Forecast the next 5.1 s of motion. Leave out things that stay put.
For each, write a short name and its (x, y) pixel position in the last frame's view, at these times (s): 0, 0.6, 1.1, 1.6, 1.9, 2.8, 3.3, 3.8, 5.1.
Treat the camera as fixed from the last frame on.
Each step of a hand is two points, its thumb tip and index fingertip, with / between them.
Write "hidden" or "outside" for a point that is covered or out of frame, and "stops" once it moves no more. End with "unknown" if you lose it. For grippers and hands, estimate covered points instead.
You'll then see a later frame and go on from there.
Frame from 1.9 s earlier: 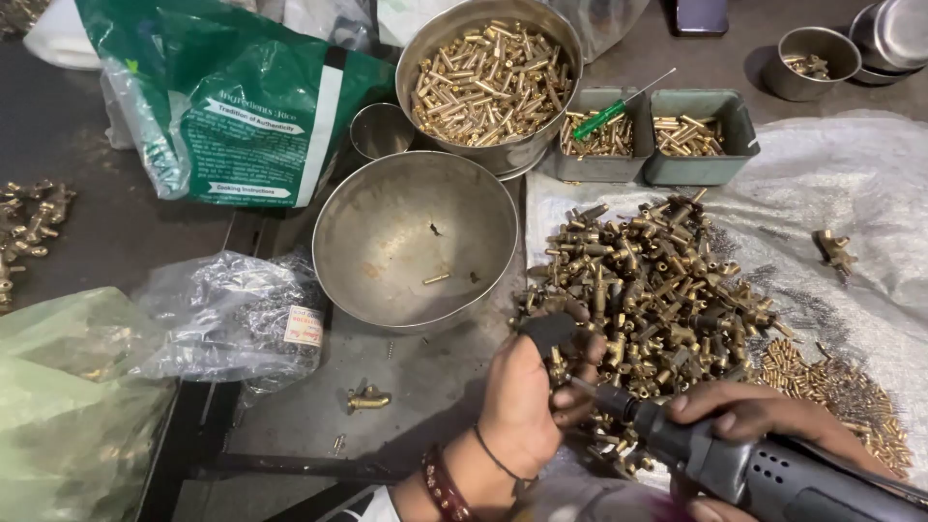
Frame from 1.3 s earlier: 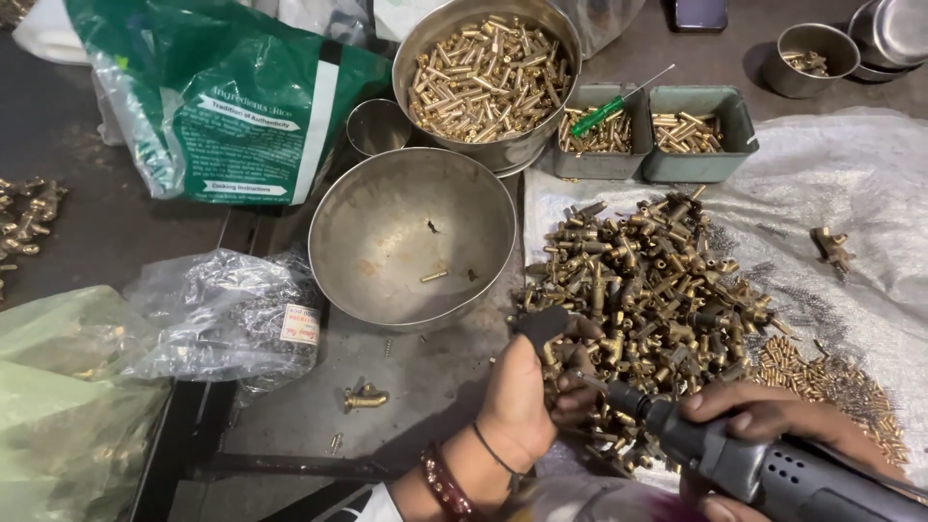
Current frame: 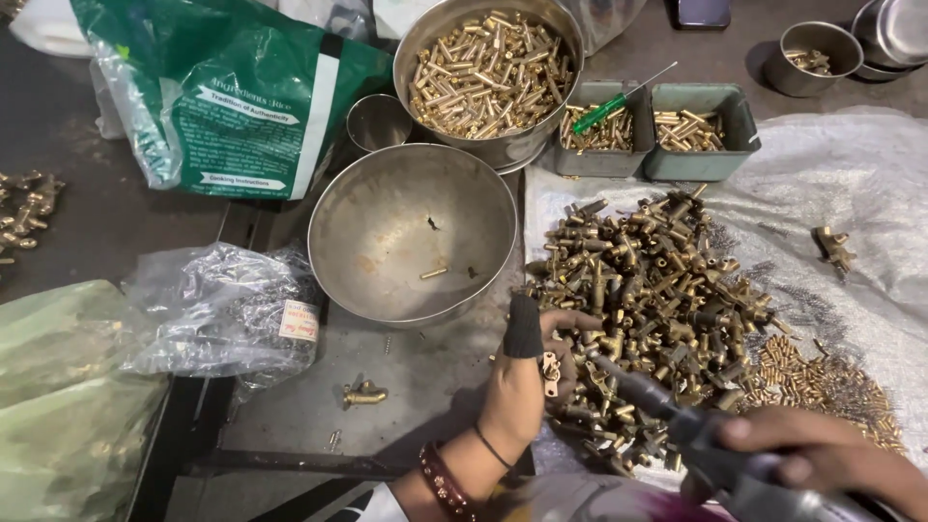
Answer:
black electric screwdriver: (740, 467) (725, 482) (741, 461) (723, 491) (753, 474) (744, 474) (738, 473) (734, 462) (757, 466)
brass valve body: (550, 373) (554, 379) (550, 369) (562, 370) (509, 341) hidden hidden hidden (549, 361)
left hand: (526, 311)/(593, 328) (533, 319)/(599, 330) (532, 309)/(598, 320) (547, 315)/(608, 329) (510, 365)/(513, 323) (448, 417)/(448, 406) (444, 386)/(442, 377) (475, 397)/(472, 367) (547, 316)/(587, 346)
right hand: (793, 504)/(778, 470) (758, 500)/(730, 455) (817, 462)/(802, 430) (852, 491)/(867, 433) (706, 487)/(732, 431) (734, 487)/(725, 445) (749, 482)/(759, 427) (744, 471)/(754, 431) (753, 485)/(744, 421)

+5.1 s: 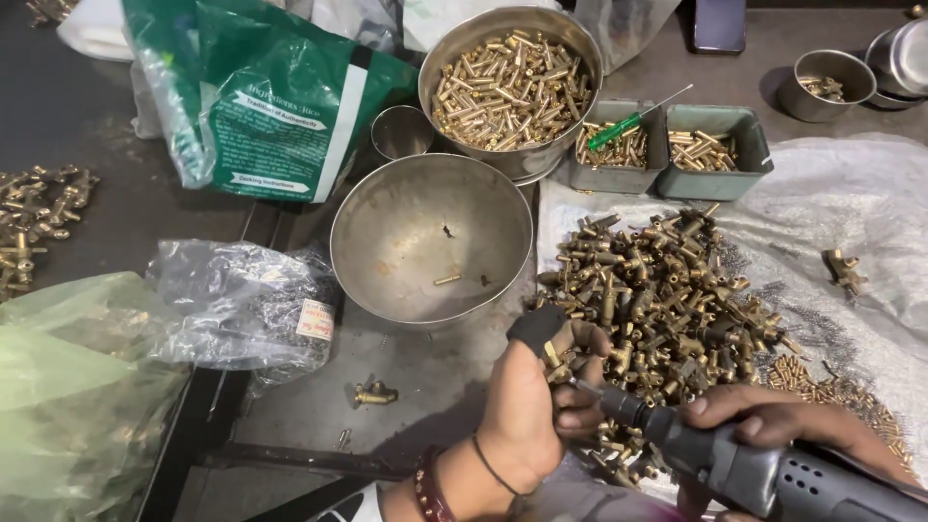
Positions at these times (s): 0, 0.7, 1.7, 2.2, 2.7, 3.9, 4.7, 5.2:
black electric screwdriver: (761, 471) (763, 456) (773, 466) (734, 478) (707, 478) (706, 477) (714, 495) (762, 465)
brass valve body: (558, 362) (562, 369) (543, 360) (506, 355) hidden (455, 352) (418, 382) (403, 395)
brass valve body: (530, 373) (530, 373) (530, 373) (530, 373) (530, 373) (530, 373) (518, 374) (504, 384)
left hand: (558, 319)/(596, 348) (550, 323)/(587, 332) (524, 301)/(582, 339) (498, 315)/(524, 327) (430, 275)/(420, 260) (465, 323)/(492, 309) (475, 390)/(488, 364) (499, 355)/(510, 347)
right hand: (757, 490)/(749, 426) (706, 476)/(735, 406) (725, 481)/(758, 416) (680, 491)/(695, 435) (740, 487)/(687, 449) (776, 435)/(712, 414) (676, 507)/(678, 456) (726, 485)/(743, 424)

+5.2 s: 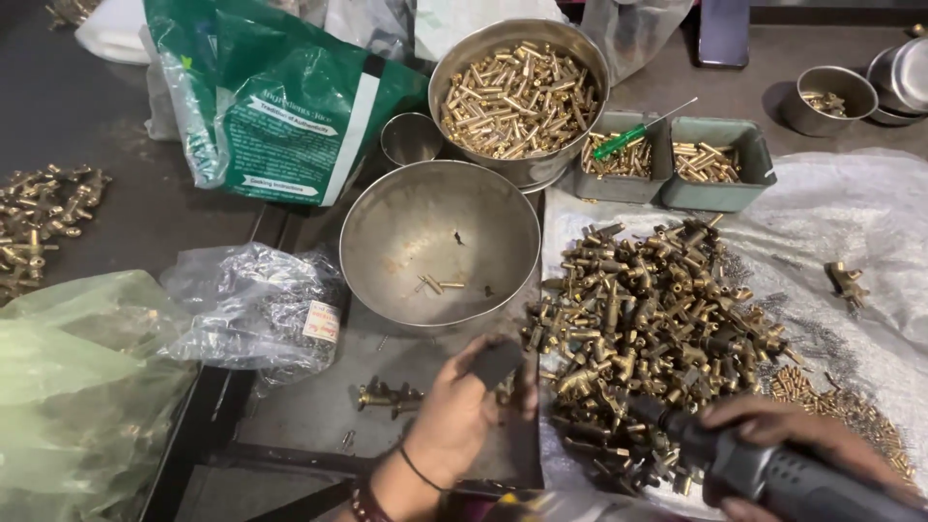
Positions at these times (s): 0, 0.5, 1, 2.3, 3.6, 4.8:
black electric screwdriver: (761, 471) (759, 467) (718, 431) (730, 406) (744, 456) (741, 474)
wide steel bowl: (439, 245) (454, 294) (415, 236) stops
brass valve body: (508, 389) (511, 370) (515, 347) (505, 355) hidden hidden
left hand: (503, 359)/(514, 352) (487, 374)/(486, 352) (516, 307)/(551, 333) (506, 299)/(547, 331) (501, 470)/(492, 482) (519, 355)/(523, 316)
right hand: (726, 491)/(743, 431) (710, 482)/(730, 421) (652, 451)/(680, 384) (711, 441)/(703, 364) (703, 475)/(713, 425) (695, 492)/(711, 438)

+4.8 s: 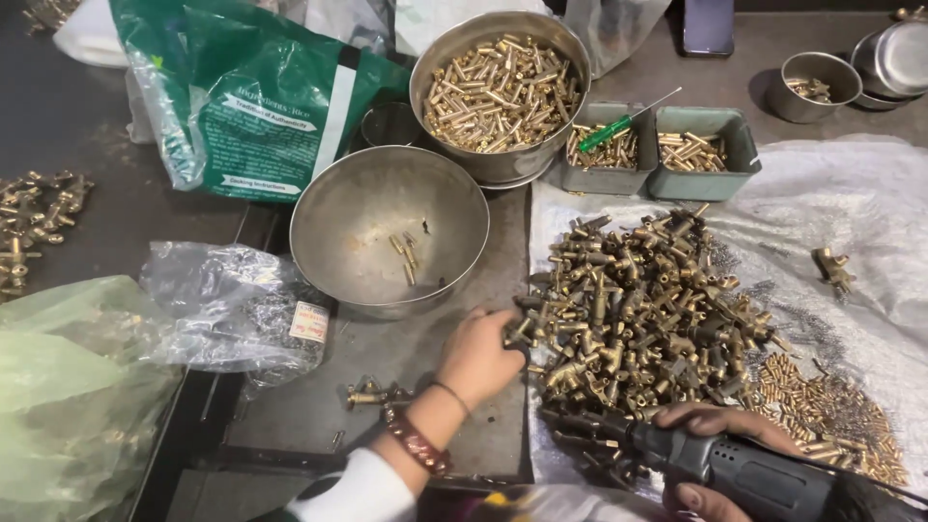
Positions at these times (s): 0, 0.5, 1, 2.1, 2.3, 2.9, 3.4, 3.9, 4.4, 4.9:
black electric screwdriver: (725, 464) (742, 430) (710, 446) (672, 478) (679, 467) (722, 455) (702, 468) (692, 474) (683, 479) (742, 468)
brass valve body: (522, 328) (529, 362) (527, 353) (543, 364) (545, 367) (436, 255) (419, 247) (383, 348) stops
brass valve body: hidden hidden hidden hidden hidden hidden hidden hidden (527, 318) (559, 370)
left hand: (507, 350)/(510, 311) (534, 308)/(552, 321) (520, 308)/(545, 308) (533, 335)/(552, 319) (533, 337)/(551, 321) (436, 227)/(461, 225) (420, 239)/(429, 241) (496, 359)/(512, 342) (517, 341)/(519, 310) (561, 330)/(576, 348)
right hand: (680, 482)/(695, 428) (689, 465)/(702, 389) (652, 466)/(681, 401) (662, 485)/(631, 444) (642, 494)/(639, 440) (685, 474)/(701, 414) (719, 492)/(691, 438) (710, 500)/(676, 445) (680, 498)/(661, 451) (687, 484)/(717, 422)

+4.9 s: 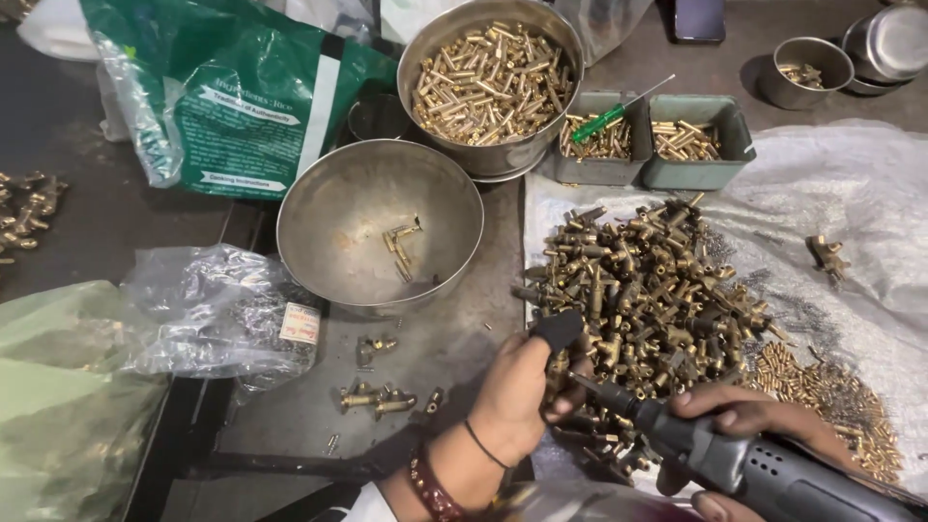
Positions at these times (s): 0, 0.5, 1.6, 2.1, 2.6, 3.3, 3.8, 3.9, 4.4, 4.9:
black electric screwdriver: (747, 464) (736, 459) (757, 407) (754, 413) (761, 417) (719, 444) (713, 445) (707, 446) stops
brass valve body: (558, 368) (557, 366) (556, 380) (557, 379) (527, 354) hidden hidden hidden hidden hidden
left hand: (560, 327)/(575, 345) (549, 333)/(568, 315) (549, 332)/(569, 313) (548, 337)/(569, 311) (516, 314)/(533, 298) (382, 210)/(376, 179) (379, 229)/(368, 188) (386, 237)/(370, 222) (425, 267)/(427, 250) (525, 319)/(537, 303)
right hand: (691, 481)/(720, 418) (682, 481)/(709, 418) (754, 410)/(725, 363) (750, 427)/(728, 369) (740, 431)/(725, 373) (680, 462)/(686, 406) (672, 467)/(673, 411) (668, 470)/(672, 413) (661, 469)/(668, 413) (656, 473)/(663, 415)

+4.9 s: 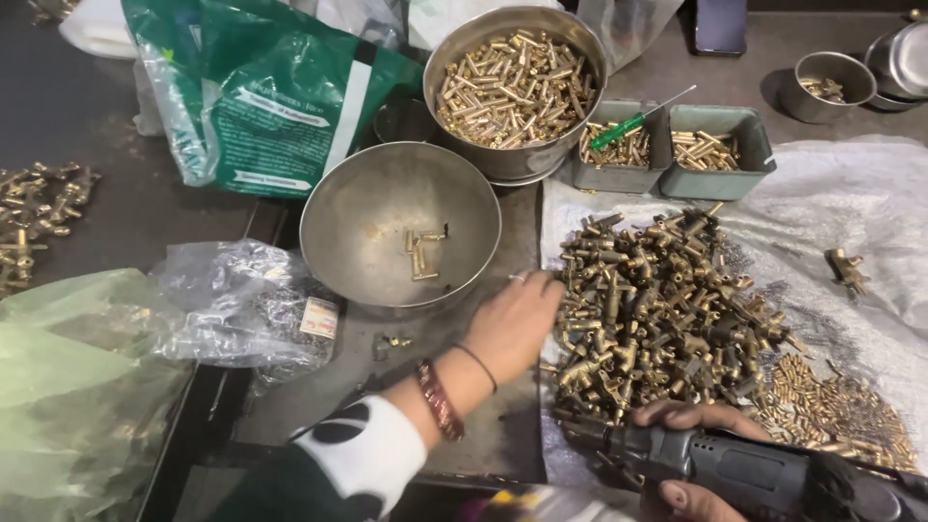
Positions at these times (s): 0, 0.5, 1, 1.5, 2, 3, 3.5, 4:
black electric screwdriver: (718, 461) (725, 458) (719, 482) (737, 489) (740, 495) (717, 487) (708, 484) (699, 482)
brass valve body: hidden hidden (559, 384) (571, 381) (576, 388) (415, 220) hidden hidden
left hand: (537, 322)/(550, 307) (526, 325)/(533, 284) (561, 351)/(585, 376) (582, 344)/(601, 375) (590, 353)/(613, 381) (423, 213)/(426, 189) (398, 238)/(381, 219) (409, 230)/(398, 230)
right hand: (666, 480)/(675, 423) (673, 472)/(689, 418) (671, 503)/(699, 438) (692, 507)/(711, 445) (731, 500)/(710, 456) (728, 504)/(703, 450) (714, 495)/(690, 444) (718, 501)/(686, 455)

